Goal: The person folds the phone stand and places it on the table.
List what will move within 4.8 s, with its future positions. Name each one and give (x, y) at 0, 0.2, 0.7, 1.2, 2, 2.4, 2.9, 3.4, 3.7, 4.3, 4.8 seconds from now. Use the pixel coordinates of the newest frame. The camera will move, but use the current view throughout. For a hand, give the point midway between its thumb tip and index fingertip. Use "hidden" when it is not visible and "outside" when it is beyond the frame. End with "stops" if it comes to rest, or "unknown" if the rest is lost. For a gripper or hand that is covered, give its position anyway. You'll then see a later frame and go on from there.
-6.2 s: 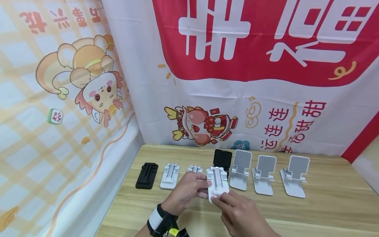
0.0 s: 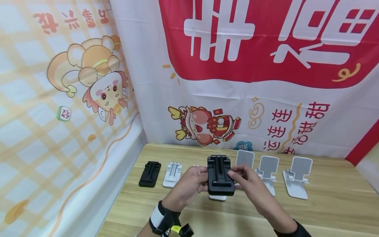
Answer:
black folding phone stand: (220, 175) (222, 177) (222, 179) (221, 180) (214, 176) (181, 185) (140, 205) (142, 208) (142, 209) (138, 212) (138, 212)
white folding phone stand: (245, 160) (245, 160) (245, 160) (245, 160) (245, 160) (245, 160) (242, 170) (242, 171) (242, 171) (229, 173) (226, 185)
left hand: (211, 172) (212, 173) (210, 171) (213, 177) (211, 181) (178, 192) (136, 212) (138, 216) (140, 202) (200, 182) (215, 187)
right hand: (226, 168) (224, 174) (224, 176) (224, 179) (212, 182) (225, 169) (240, 152) (239, 153) (240, 153) (229, 150) (221, 160)

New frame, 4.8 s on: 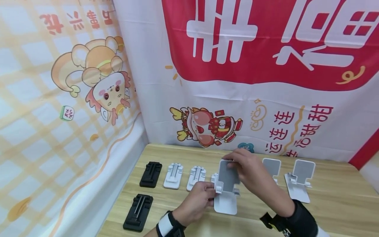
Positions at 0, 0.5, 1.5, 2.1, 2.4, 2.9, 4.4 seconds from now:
white folding phone stand: (227, 187) (228, 182) (228, 186) (220, 179) (217, 177) (222, 180) (221, 177)
left hand: (216, 188) (217, 184) (219, 185) (210, 174) (208, 173) (212, 174) (218, 179)
right hand: (222, 162) (224, 165) (227, 165) (213, 191) (215, 182) (225, 171) (222, 176)

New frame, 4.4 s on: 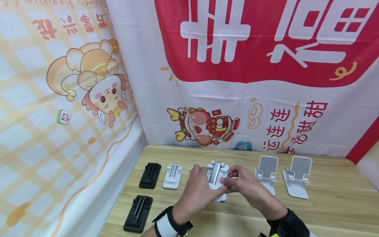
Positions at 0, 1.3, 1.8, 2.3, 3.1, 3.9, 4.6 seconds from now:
white folding phone stand: (217, 175) (166, 203) stops
white folding phone stand: (266, 173) (265, 176) (264, 176) (233, 184) (226, 178) (223, 180) (216, 177)
left hand: (215, 178) (162, 208) (172, 190) (217, 185) (214, 183) (212, 182) (206, 178)
right hand: (220, 175) (259, 159) (260, 158) (232, 158) (220, 162) (220, 158) (212, 181)

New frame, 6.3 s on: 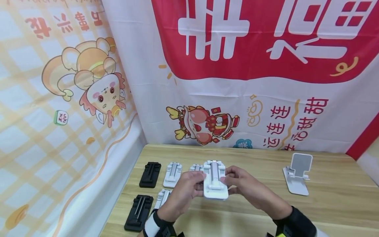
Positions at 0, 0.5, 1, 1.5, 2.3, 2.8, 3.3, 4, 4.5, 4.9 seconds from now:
white folding phone stand: (215, 180) (214, 184) (223, 176) (189, 189) (183, 206) (182, 221) stops
white folding phone stand: (298, 174) (298, 174) (298, 174) (298, 174) (293, 176) (288, 171) (237, 183) (224, 187) (220, 188) (221, 189)
left hand: (203, 173) (205, 174) (211, 179) (187, 201) (185, 215) (190, 198) (218, 187) (217, 193) (214, 191) (213, 192)
right hand: (219, 175) (218, 179) (215, 177) (254, 156) (291, 156) (285, 153) (238, 161) (221, 165) (218, 171) (217, 169)

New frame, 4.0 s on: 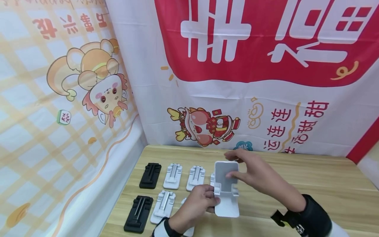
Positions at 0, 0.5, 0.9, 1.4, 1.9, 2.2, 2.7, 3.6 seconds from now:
white folding phone stand: (226, 188) (223, 189) (223, 190) (217, 189) (206, 176) (208, 179) (213, 182) (211, 203)
left hand: (217, 195) (214, 192) (214, 194) (208, 190) (199, 176) (198, 178) (201, 181) (204, 196)
right hand: (222, 167) (219, 173) (218, 171) (216, 175) (204, 190) (214, 166) (217, 171) (215, 191)

